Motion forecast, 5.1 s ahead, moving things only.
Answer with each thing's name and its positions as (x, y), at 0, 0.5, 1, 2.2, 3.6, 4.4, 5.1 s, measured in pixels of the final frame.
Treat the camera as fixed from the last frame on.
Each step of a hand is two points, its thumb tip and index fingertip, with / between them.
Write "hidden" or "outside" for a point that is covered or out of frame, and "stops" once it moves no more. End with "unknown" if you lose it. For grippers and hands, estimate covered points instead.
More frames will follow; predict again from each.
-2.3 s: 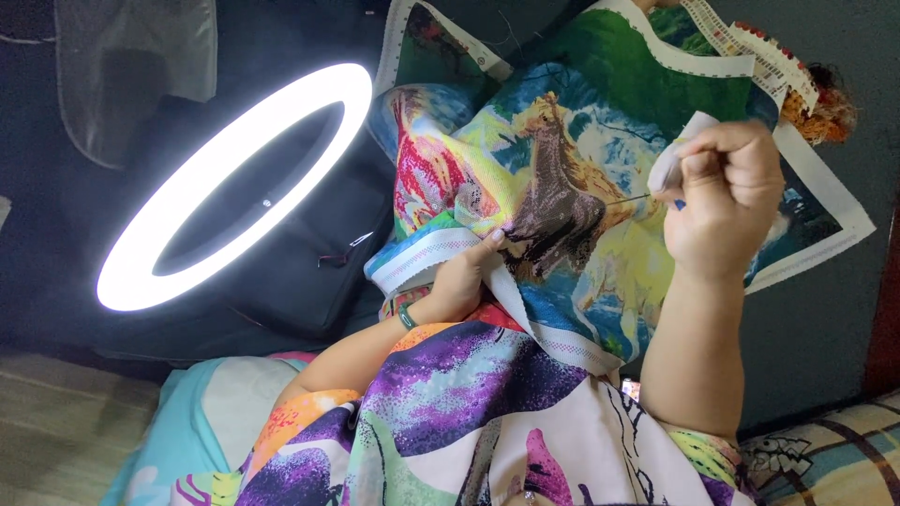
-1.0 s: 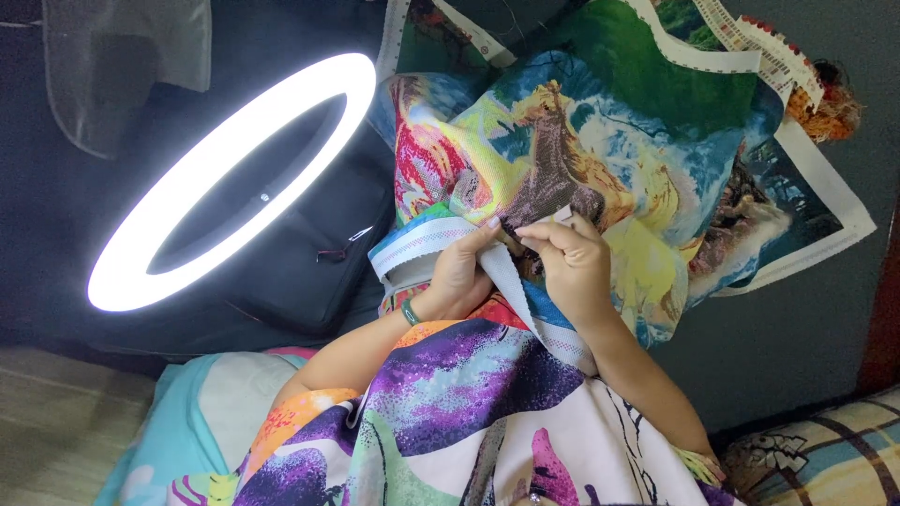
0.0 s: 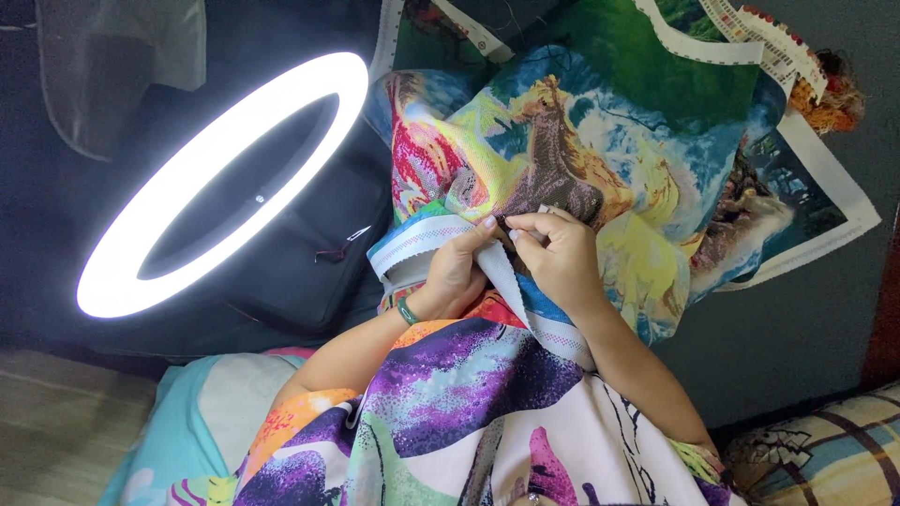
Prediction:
right hand: (517, 232)/(508, 220) (517, 233)/(508, 220) (519, 228)/(508, 215) (517, 231)/(508, 218) (508, 225)/(514, 226) (512, 225)/(507, 181) (485, 213)/(497, 221)

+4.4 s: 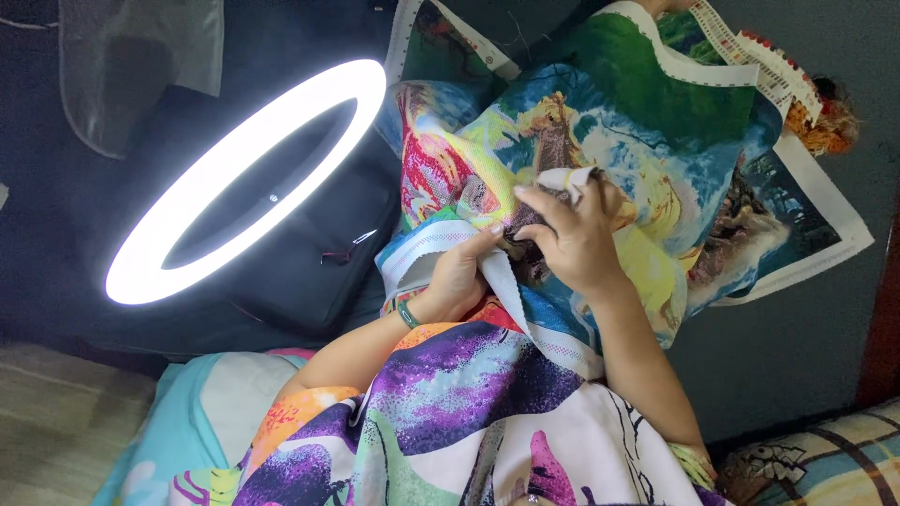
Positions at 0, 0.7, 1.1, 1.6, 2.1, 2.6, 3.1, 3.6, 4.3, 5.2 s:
needle with dark thread: (512, 229) (502, 220) (662, 265) (524, 231) (514, 228) (514, 228) (515, 231) (513, 226) (501, 221) (569, 230)
left hand: (506, 232)/(501, 225) (504, 236)/(498, 237) (502, 229)/(517, 245) (504, 227)/(500, 223) (501, 228)/(497, 222) (501, 227)/(496, 224) (506, 224)/(500, 223) (505, 227)/(498, 227) (518, 233)/(510, 233) (510, 225)/(515, 221)
right hand: (517, 231)/(514, 187) (492, 218)/(503, 226) (684, 258)/(676, 267) (533, 232)/(530, 234) (528, 238)/(518, 228) (533, 237)/(516, 228) (532, 235)/(522, 227) (513, 230)/(526, 224) (500, 215)/(509, 225) (581, 215)/(566, 228)

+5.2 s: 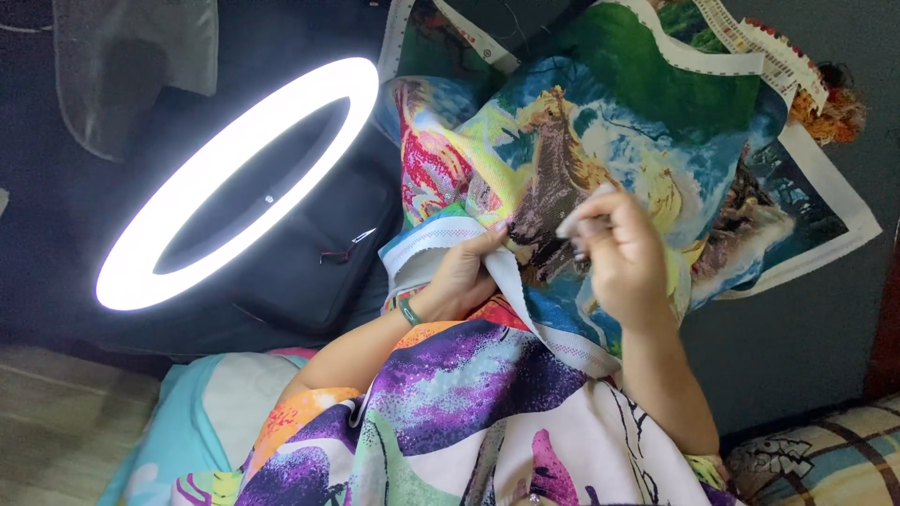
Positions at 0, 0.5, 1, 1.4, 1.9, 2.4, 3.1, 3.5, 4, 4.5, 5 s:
needle with dark thread: (572, 229) (519, 224) (513, 224) (512, 222) (512, 221) (513, 224) (511, 226) (504, 225) (498, 217) (541, 216) (636, 191)
left hand: (513, 223)/(518, 219) (505, 222)/(505, 218) (505, 224)/(503, 218) (504, 224)/(502, 219) (505, 218)/(503, 213) (503, 212)/(498, 208) (503, 220)/(498, 221) (494, 238)/(488, 235) (506, 236)/(500, 222) (500, 234)/(501, 227) (498, 222)/(505, 222)
right hand: (584, 214)/(570, 227) (525, 224)/(527, 223) (521, 226)/(520, 222) (522, 224)/(518, 220) (521, 222)/(519, 221) (513, 225)/(517, 229) (511, 224)/(515, 229) (510, 220)/(518, 225) (512, 226)/(503, 206) (541, 208)/(530, 221) (650, 184)/(639, 198)

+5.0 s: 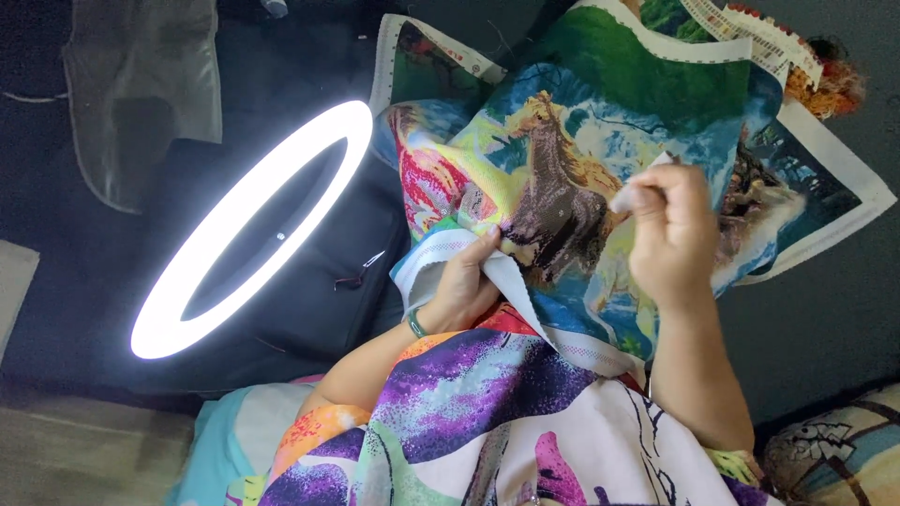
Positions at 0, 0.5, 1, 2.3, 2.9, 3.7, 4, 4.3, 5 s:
needle with dark thread: (630, 187) (498, 242) (518, 224) (515, 228) (512, 230) (501, 220) (646, 196) (560, 224) (514, 231)
right hand: (643, 179)/(634, 193) (517, 241)/(500, 248) (534, 230)/(523, 220) (516, 223)/(522, 226) (512, 227)/(524, 233) (499, 210)/(496, 233) (670, 185)/(653, 196) (570, 215)/(557, 221) (522, 234)/(519, 229)

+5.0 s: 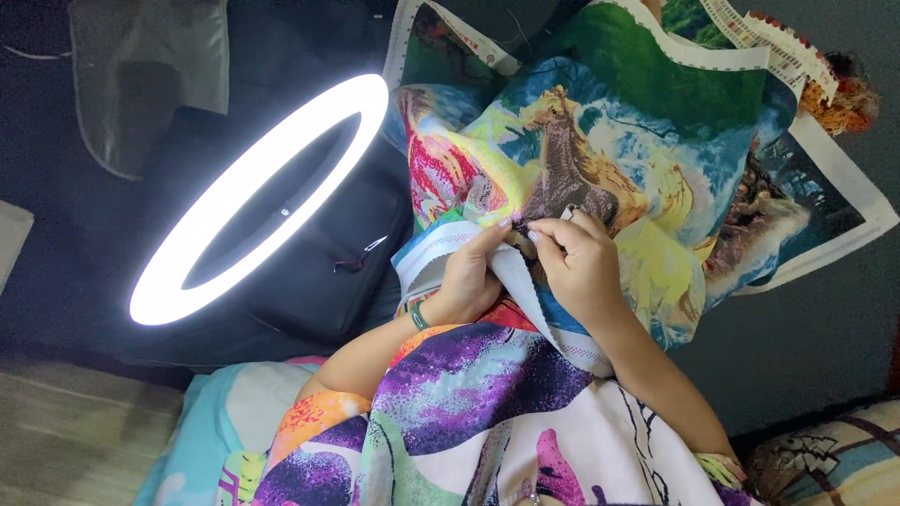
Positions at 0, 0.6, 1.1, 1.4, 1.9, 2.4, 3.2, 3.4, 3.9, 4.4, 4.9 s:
needle with dark thread: (526, 228) (524, 225) (529, 230) (526, 232) (522, 232) (502, 231) (544, 235) (528, 234) (514, 239) (528, 228) (526, 226)
left hand: (517, 224)/(513, 223) (521, 226)/(513, 222) (516, 220)/(513, 223) (518, 225)/(514, 226) (520, 229)/(517, 226) (519, 243)/(518, 236) (509, 225)/(513, 224) (518, 228)/(516, 226) stops
right hand: (534, 231)/(532, 226) (533, 227)/(528, 223) (529, 224)/(535, 231) (527, 226)/(531, 235) (529, 226)/(540, 226) (510, 220)/(522, 229) (562, 232)/(551, 240) (549, 237)/(531, 232) (526, 248)/(516, 245) (539, 232)/(531, 226) (537, 228)/(531, 224)

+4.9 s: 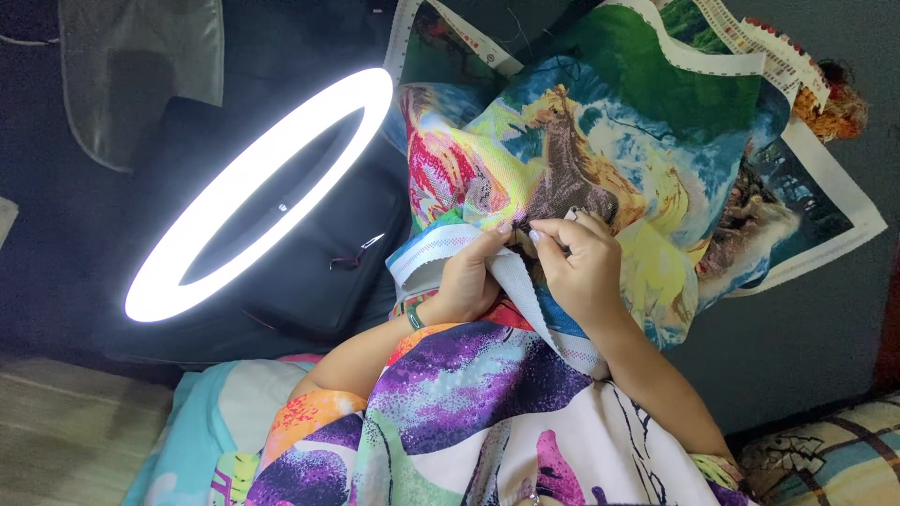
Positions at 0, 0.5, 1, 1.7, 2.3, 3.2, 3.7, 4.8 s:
needle with dark thread: (527, 225) (526, 224) (523, 228) (519, 236) (522, 241) (517, 231) (514, 225) (627, 174)
right hand: (538, 227)/(532, 224) (535, 227)/(530, 222) (532, 227)/(529, 228) (523, 239)/(525, 233) (522, 242)/(529, 242) (542, 249)/(560, 216) (536, 230)/(517, 223) (644, 177)/(628, 179)

